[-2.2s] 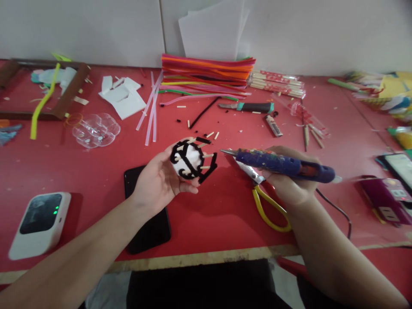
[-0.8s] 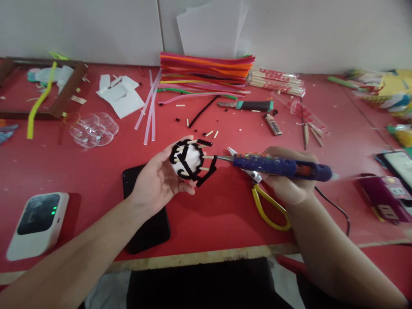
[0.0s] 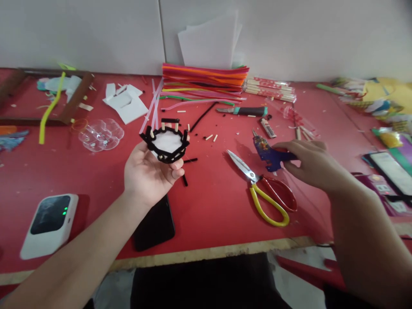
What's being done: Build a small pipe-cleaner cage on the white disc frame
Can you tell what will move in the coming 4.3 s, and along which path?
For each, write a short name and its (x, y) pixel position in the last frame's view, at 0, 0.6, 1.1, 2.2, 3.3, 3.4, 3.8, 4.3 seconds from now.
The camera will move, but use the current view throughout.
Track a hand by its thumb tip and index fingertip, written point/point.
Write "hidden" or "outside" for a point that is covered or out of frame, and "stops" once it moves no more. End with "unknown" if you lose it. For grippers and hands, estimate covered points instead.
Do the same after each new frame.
black pipe-cleaner cage on white disc: (166, 142) (183, 143) (185, 144) (198, 162) (200, 160) (200, 160) (202, 159) (200, 166)
blue hot glue gun: (268, 154) (281, 157) stops
short black pipe-cleaner piece: (191, 160) hidden hidden (225, 150) (233, 146) stops
left hand: (158, 134)/(169, 141) (166, 135)/(185, 137) (170, 139)/(186, 139) (186, 149)/(193, 151) (186, 149)/(191, 154) (186, 148)/(191, 154) (189, 153)/(192, 150) (187, 154)/(196, 142)
right hand: (286, 158)/(272, 151) (253, 154)/(242, 151) (200, 168)/(198, 172) (223, 155)/(224, 143) (229, 144)/(236, 144) stops

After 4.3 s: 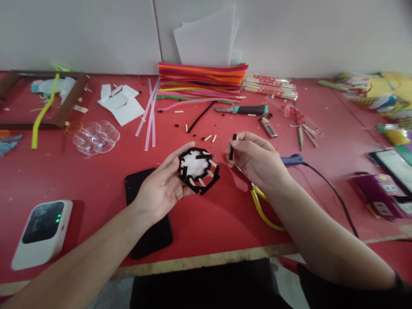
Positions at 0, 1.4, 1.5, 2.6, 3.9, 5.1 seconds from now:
black pipe-cleaner cage on white disc: (198, 169) (198, 157) (198, 157) (196, 172) stops
short black pipe-cleaner piece: (232, 147) (232, 147) (232, 147) (227, 161) (221, 168) (218, 167)
left hand: (184, 157)/(192, 144) (183, 154)/(188, 156) (183, 154)/(188, 156) (179, 158)/(191, 160) (186, 158)/(195, 163) (181, 157)/(191, 163)
right hand: (229, 144)/(235, 144) (229, 142)/(235, 144) (229, 142)/(235, 144) (224, 155)/(228, 160) (214, 168)/(224, 170) (215, 169)/(225, 170)

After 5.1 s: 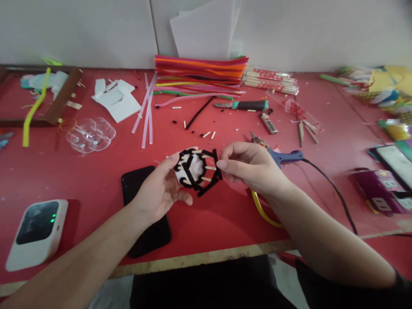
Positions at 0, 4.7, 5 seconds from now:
left hand: (179, 154)/(190, 161) (174, 145)/(196, 150) (174, 144)/(196, 147)

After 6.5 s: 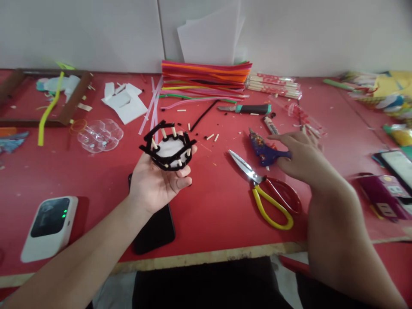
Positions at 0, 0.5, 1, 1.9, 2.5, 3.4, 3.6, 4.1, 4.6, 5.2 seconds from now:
black pipe-cleaner cage on white disc: (169, 148) (159, 148) (162, 151) (196, 171) (200, 175) stops
blue hot glue gun: (265, 151) (274, 154) stops
short black pipe-cleaner piece: hidden (189, 182) (199, 175) (228, 154) (224, 164) (222, 168) stops
left hand: (163, 137)/(187, 134) (158, 135)/(178, 127) (161, 136)/(181, 127) (184, 150)/(199, 154) (189, 153)/(203, 156) (193, 158)/(206, 157) (194, 156)/(206, 157) (195, 156)/(207, 158) (190, 154)/(204, 159) (190, 154)/(205, 157)
right hand: (280, 154)/(267, 140) (196, 177)/(196, 172) (202, 173)/(195, 176) (224, 156)/(226, 152) (219, 164)/(227, 166) (216, 170)/(225, 169) (215, 170)/(225, 170) (215, 171)/(223, 171) (219, 163)/(227, 166) (216, 168)/(225, 168)

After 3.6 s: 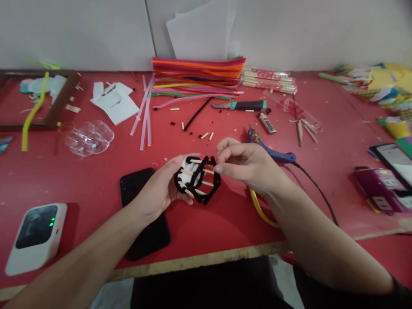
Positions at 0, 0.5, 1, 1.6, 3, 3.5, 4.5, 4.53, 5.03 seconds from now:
black pipe-cleaner cage on white disc: (196, 178) (196, 179) (194, 175) (195, 177) (188, 154) (190, 153) (192, 153) (192, 153) (185, 148)
short black pipe-cleaner piece: (216, 168) (215, 169) (213, 167) (213, 167) (210, 153) (212, 150) (212, 149) (212, 149) (204, 143)
left hand: (187, 157)/(200, 156) (188, 157)/(201, 157) (183, 154)/(198, 159) (183, 154)/(199, 157) (169, 151)/(194, 157) (170, 150)/(193, 152) (173, 149)/(194, 150) (173, 149)/(194, 150) (167, 146)/(185, 150)
right hand: (208, 171)/(218, 170) (209, 171)/(217, 171) (211, 164)/(220, 166) (209, 168)/(219, 168) (192, 187)/(190, 180) (209, 163)/(212, 160) (211, 158)/(214, 157) (212, 157)/(215, 157) (253, 118)/(256, 131)

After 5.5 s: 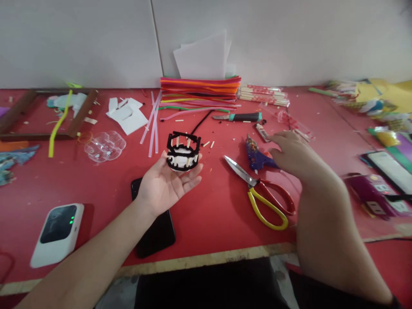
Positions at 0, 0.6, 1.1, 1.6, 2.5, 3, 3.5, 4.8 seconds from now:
black pipe-cleaner cage on white disc: (183, 152) (189, 160) (190, 163) (184, 153) (178, 167) (181, 168) (184, 170) (188, 171)
blue hot glue gun: (259, 158) (298, 174) stops
scissors with yellow and red handles: (254, 184) (254, 184) (251, 174) (247, 161) (225, 180) (226, 180) (225, 181) (221, 180)
left hand: (169, 150)/(186, 151) (177, 160)/(193, 162) (174, 152)/(191, 158) (166, 149)/(186, 153) (153, 138)/(182, 141) (158, 141)/(182, 140) (156, 141)/(185, 142) (163, 143)/(190, 144)
right hand: (272, 148)/(263, 140) (315, 169)/(301, 162) unknown

